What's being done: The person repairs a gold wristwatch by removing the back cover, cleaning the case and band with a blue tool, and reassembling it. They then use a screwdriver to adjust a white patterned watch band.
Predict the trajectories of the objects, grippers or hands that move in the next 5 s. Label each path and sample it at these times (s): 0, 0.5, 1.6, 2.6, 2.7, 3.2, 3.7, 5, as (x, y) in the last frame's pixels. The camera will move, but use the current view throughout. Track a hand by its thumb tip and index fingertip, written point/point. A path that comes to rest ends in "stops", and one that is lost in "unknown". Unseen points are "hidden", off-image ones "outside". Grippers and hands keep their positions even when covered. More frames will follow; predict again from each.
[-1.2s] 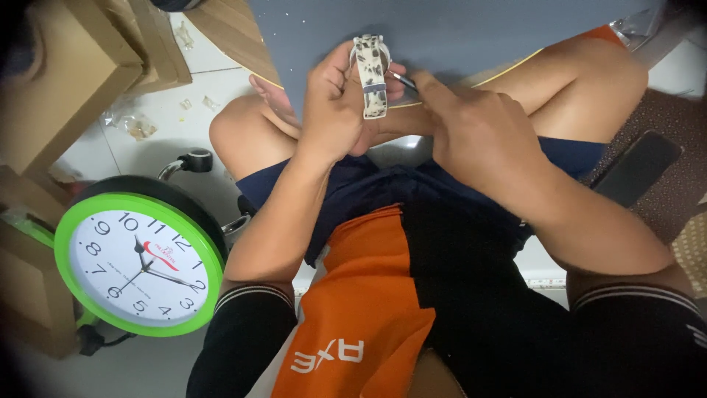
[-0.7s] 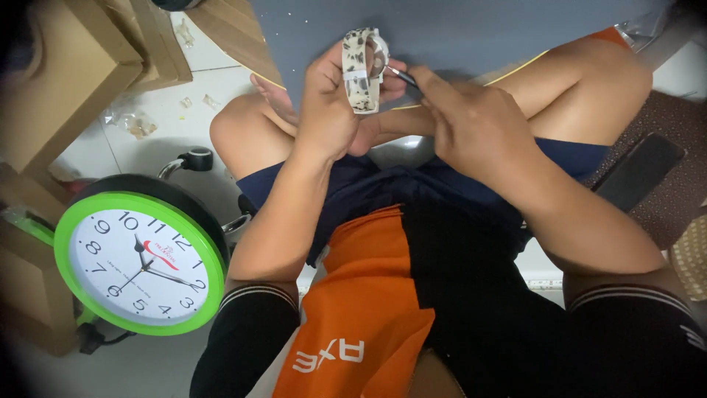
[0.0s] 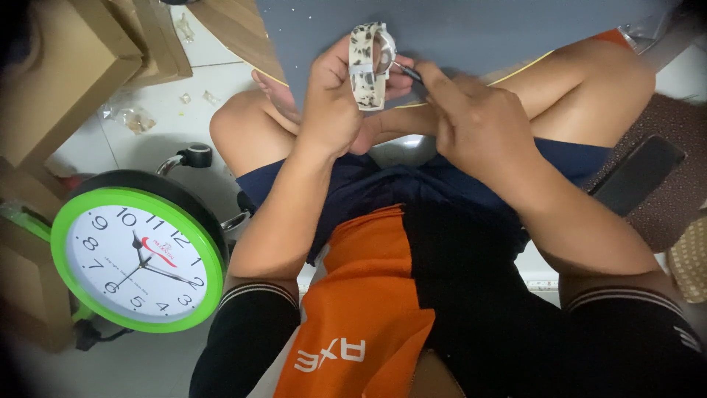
white patterned wristwatch: (370, 64) (370, 59) (405, 65) (381, 70) (385, 69) (389, 57) (387, 50) (373, 41)
black-handled screwdriver tool: (412, 74) (411, 77) (434, 34) (409, 61) (407, 61) (468, 18) (576, 33) (591, 75)
left hand: (390, 69)/(391, 47) (388, 64)/(379, 8) (380, 59)/(394, 8) (369, 40)/(389, 13) (368, 39)/(396, 16) (364, 34)/(389, 7) (366, 17)/outside (361, 10)/outside
right hand: (445, 100)/(424, 55) (437, 97)/(413, 60) (387, 64)/(414, 27) (398, 80)/(400, 31) (402, 89)/(404, 30) (469, 29)/outside (547, 18)/(541, 45) (535, 64)/(553, 98)

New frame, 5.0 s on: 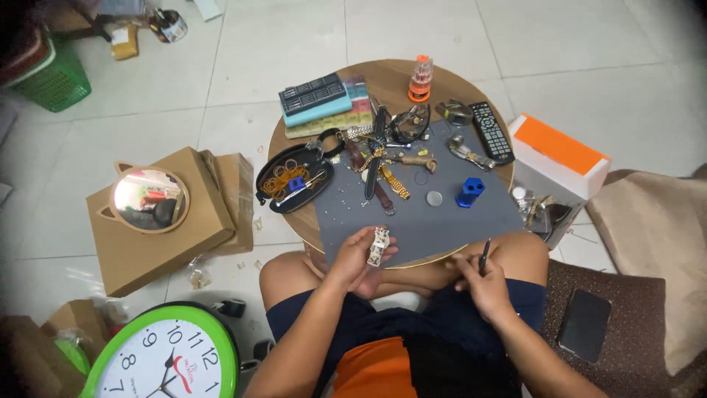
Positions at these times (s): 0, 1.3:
white patterned wristwatch: (378, 245) (376, 192)
black-handled screwdriver tool: (484, 259) (438, 192)
left hand: (372, 232)/(383, 227) (369, 188)/(376, 173)
right hand: (457, 254)/(471, 270) (421, 197)/(424, 196)

